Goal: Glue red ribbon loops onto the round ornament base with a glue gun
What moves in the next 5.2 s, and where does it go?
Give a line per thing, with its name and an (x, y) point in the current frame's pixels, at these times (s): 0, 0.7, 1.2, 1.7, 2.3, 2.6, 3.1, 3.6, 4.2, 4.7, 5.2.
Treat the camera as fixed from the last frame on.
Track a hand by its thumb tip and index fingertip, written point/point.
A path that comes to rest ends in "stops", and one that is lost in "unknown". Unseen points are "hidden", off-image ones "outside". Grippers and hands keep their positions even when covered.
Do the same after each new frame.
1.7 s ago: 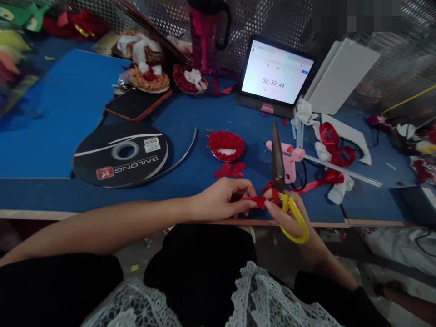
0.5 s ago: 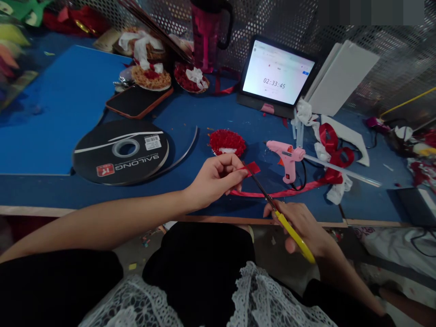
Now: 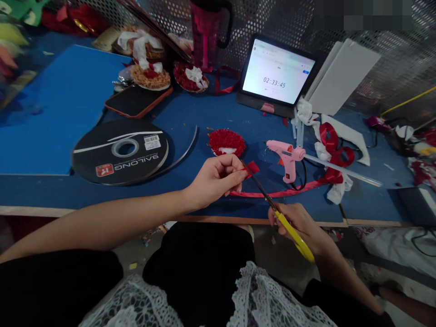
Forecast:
yellow-handled scissors: (278, 213) (278, 212) (280, 213) (278, 212) (278, 210) (278, 210) (277, 210) (272, 199) (282, 189) (289, 185) (289, 205)
long red ribbon strip: (274, 194) (274, 194) (275, 195) (275, 194) (274, 194) (274, 194) (274, 195) (259, 199) (259, 198) (260, 194) (268, 194)
left hand: (258, 175)/(240, 177) (253, 173)/(240, 177) (255, 175)/(241, 179) (254, 177)/(241, 180) (253, 177)/(242, 180) (253, 178)/(243, 181) (253, 179)/(243, 182) (260, 205)/(253, 202) (259, 207)/(254, 202) (259, 200)/(252, 201) (253, 176)/(241, 180)
right hand: (273, 225)/(274, 227) (285, 243)/(275, 226) (298, 251)/(275, 228) (274, 226)/(275, 228) (299, 248)/(271, 226) (302, 251)/(272, 228) (278, 226)/(276, 229) (258, 214)/(261, 217) (261, 200)/(262, 210) (264, 195)/(263, 201) (312, 256)/(267, 215)

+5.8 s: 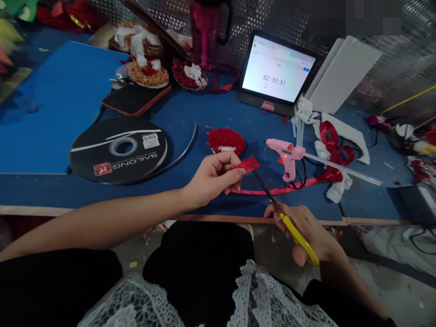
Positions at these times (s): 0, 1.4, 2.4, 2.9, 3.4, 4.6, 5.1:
yellow-handled scissors: (283, 215) (281, 205) (287, 202) (281, 215) (277, 212) (273, 197) (286, 197)
long red ribbon strip: (274, 192) (266, 195) (268, 192) (274, 191) (273, 192) (258, 205) (262, 194)
left hand: (249, 170)/(238, 174) (256, 178)/(244, 182) (254, 177)/(245, 183) (253, 172)/(242, 178) (254, 174)/(242, 181) (254, 209)/(251, 214) (256, 195)/(248, 201)
right hand: (300, 267)/(266, 215) (272, 222)/(271, 224) (294, 232)/(268, 212) (285, 249)/(266, 214) (286, 238)/(270, 222) (255, 207)/(258, 213) (288, 224)/(274, 218)

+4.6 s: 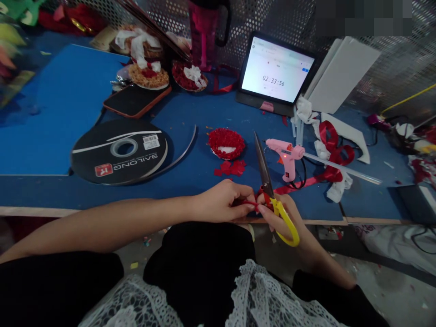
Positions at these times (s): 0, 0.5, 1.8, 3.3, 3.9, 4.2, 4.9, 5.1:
yellow-handled scissors: (273, 197) (285, 197) (279, 213) (284, 206) (282, 216) (280, 216) (278, 214) (277, 213)
long red ribbon strip: (258, 205) (262, 194) (273, 190) stops
left hand: (253, 209)/(251, 214) (256, 195)/(248, 201) (254, 176)/(241, 181) (254, 174)/(242, 177) (248, 170)/(239, 173) (247, 169)/(238, 172) (251, 175)/(240, 177) (250, 174)/(239, 177)
right hand: (255, 207)/(258, 213) (288, 224)/(274, 217) (278, 235)/(270, 226) (276, 232)/(267, 211) (296, 269)/(268, 216) (293, 269)/(269, 217) (273, 222)/(269, 225) (273, 221)/(272, 227)

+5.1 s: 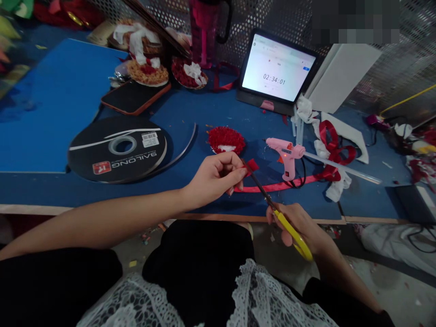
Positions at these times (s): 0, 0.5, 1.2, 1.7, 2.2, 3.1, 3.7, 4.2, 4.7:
yellow-handled scissors: (277, 212) (281, 200) (283, 191) (283, 216) (278, 213) (279, 211) (278, 194) (287, 201) (280, 214)
long red ribbon strip: (272, 187) (267, 190) (262, 192) (275, 187) (273, 187) (275, 187) (258, 198) (270, 189) (273, 187)
left hand: (250, 172)/(239, 176) (256, 184)/(248, 186) (255, 194)/(250, 200) (254, 173)/(243, 177) (254, 178)/(242, 182) (255, 181)/(245, 187) (258, 208)/(251, 206) (254, 179)/(244, 185) (252, 171)/(242, 177)
right hand: (272, 220)/(271, 226) (276, 222)/(268, 216) (277, 218)/(262, 207) (294, 265)/(269, 213) (294, 258)/(265, 215) (271, 223)/(273, 224) (259, 202)/(261, 208) (296, 233)/(270, 215) (284, 249)/(269, 214)

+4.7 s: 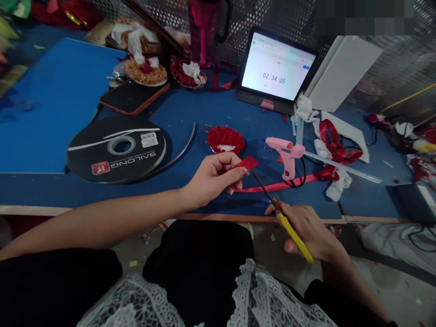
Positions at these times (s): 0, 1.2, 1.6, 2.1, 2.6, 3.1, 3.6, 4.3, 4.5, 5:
yellow-handled scissors: (280, 214) (276, 211) (277, 198) (284, 187) (289, 206) (280, 215) (280, 214) (280, 207) (278, 196) (282, 189)
long red ribbon strip: (272, 187) (272, 188) (264, 191) (259, 195) (269, 187) (272, 187) (271, 186) (265, 188) (264, 189) (260, 196)
left hand: (252, 171)/(242, 177) (253, 178)/(239, 182) (258, 202)/(252, 205) (254, 205)/(251, 209) (252, 173)/(243, 181) (251, 173)/(243, 180) (253, 179)/(242, 183) (255, 180)/(245, 186) (259, 203)/(254, 203) (255, 201)/(251, 207)
right hand: (284, 249)/(269, 214) (269, 220)/(276, 226) (267, 218)/(263, 212) (262, 200)/(264, 206) (312, 248)/(269, 218) (292, 264)/(269, 219) (290, 247)/(273, 226) (283, 232)/(274, 224) (269, 216)/(263, 212) (265, 204)/(263, 206)

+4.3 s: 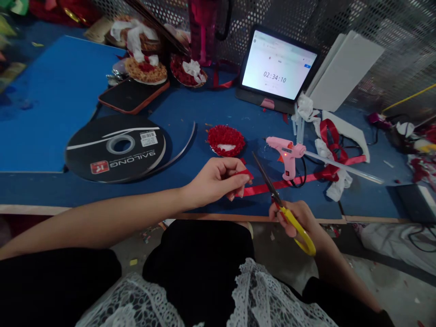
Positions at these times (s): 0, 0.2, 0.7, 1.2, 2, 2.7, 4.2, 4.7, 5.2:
yellow-handled scissors: (281, 207) (279, 196) (283, 188) (285, 210) (277, 213) (277, 211) (347, 156) (302, 132) (316, 141)
long red ribbon strip: (266, 188) (264, 189) (260, 196) (268, 187) (273, 186) (273, 186) (284, 188) (279, 187) (297, 207)
left hand: (255, 180)/(245, 186) (259, 203)/(254, 203) (256, 201)/(251, 207) (255, 173)/(244, 180) (251, 175)/(242, 182) (253, 179)/(239, 184) (238, 210)/(247, 213) (242, 210)/(247, 213) (301, 281)/(318, 296)
right hand: (284, 232)/(274, 224) (270, 217)/(264, 212) (265, 204)/(263, 206) (291, 247)/(271, 216) (286, 246)/(267, 219) (269, 221)/(275, 225) (337, 157)/(342, 158) (301, 136)/(306, 130) (316, 209)/(312, 196)

